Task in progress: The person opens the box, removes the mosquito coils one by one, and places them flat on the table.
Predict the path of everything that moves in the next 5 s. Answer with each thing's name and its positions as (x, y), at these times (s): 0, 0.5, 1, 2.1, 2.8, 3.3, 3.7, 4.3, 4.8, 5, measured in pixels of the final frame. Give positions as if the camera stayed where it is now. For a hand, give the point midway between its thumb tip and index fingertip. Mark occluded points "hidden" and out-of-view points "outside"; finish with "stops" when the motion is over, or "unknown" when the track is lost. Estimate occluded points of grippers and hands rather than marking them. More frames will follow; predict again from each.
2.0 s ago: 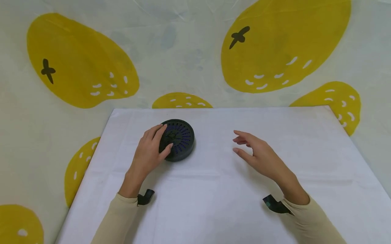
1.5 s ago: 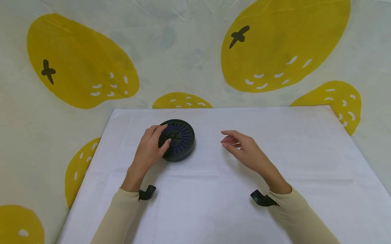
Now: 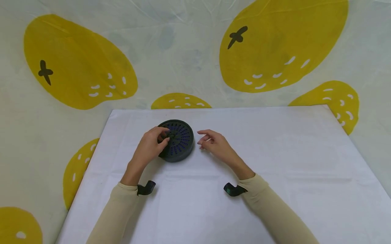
black slotted round lid: (175, 138) (175, 138) (175, 138) (174, 138) (169, 140) (163, 139) (157, 138) (144, 134) (136, 132) (135, 131)
left hand: (172, 135) (171, 136) (172, 136) (172, 136) (167, 135) (161, 135) (154, 134) (142, 130) (134, 127) (132, 127)
right hand: (203, 138) (199, 139) (198, 138) stops

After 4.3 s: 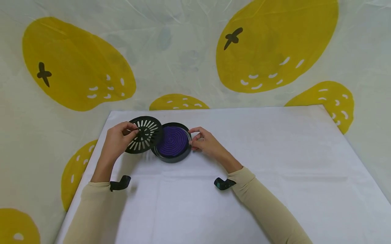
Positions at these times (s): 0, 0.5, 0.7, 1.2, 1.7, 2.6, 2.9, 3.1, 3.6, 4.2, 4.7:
black slotted round lid: (142, 134) (134, 132) (133, 132) (132, 132) (133, 135) stops
left hand: (140, 130) (133, 127) (131, 127) (130, 128) (130, 130) (131, 131) (133, 129) (138, 129) (153, 138) (157, 144) (157, 144)

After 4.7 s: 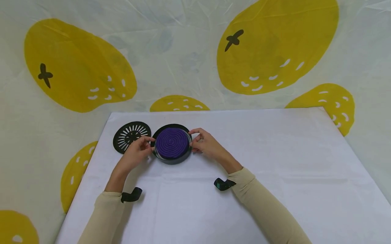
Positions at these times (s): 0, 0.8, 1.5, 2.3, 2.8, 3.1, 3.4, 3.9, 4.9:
purple mosquito coil: (172, 143) (172, 143) (172, 143) (171, 142) (170, 142) (169, 142) (170, 143) (173, 140) (186, 135)
right hand: (193, 139) (193, 138) (189, 133) (187, 133) (184, 135) (183, 138) (184, 138) (187, 136) (202, 130)

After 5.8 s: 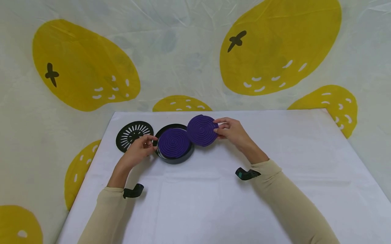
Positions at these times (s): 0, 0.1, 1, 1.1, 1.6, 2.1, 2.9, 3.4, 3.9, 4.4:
right hand: (218, 127) (219, 126) (224, 124) (223, 124) (222, 125) (223, 125) (221, 124) (212, 125) (201, 126) (194, 128)

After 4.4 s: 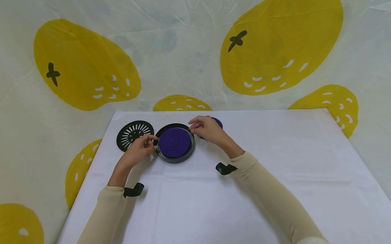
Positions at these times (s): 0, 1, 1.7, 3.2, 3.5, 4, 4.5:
purple mosquito coil: (175, 142) (175, 142) (174, 142) (172, 142) (173, 140) (180, 136) (191, 132)
right hand: (194, 128) (187, 131) (187, 132) (184, 138) (186, 137) (194, 133) (205, 130)

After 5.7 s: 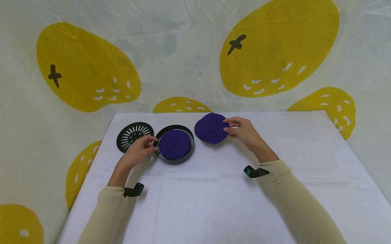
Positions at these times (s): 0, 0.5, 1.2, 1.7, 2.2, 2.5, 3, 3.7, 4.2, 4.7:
purple mosquito coil: (214, 129) (222, 128) (231, 128) (236, 128) stops
right hand: (228, 126) (236, 126) (245, 125) (251, 124) (253, 127) (253, 126) (257, 125) (242, 123) (227, 124) (216, 127)

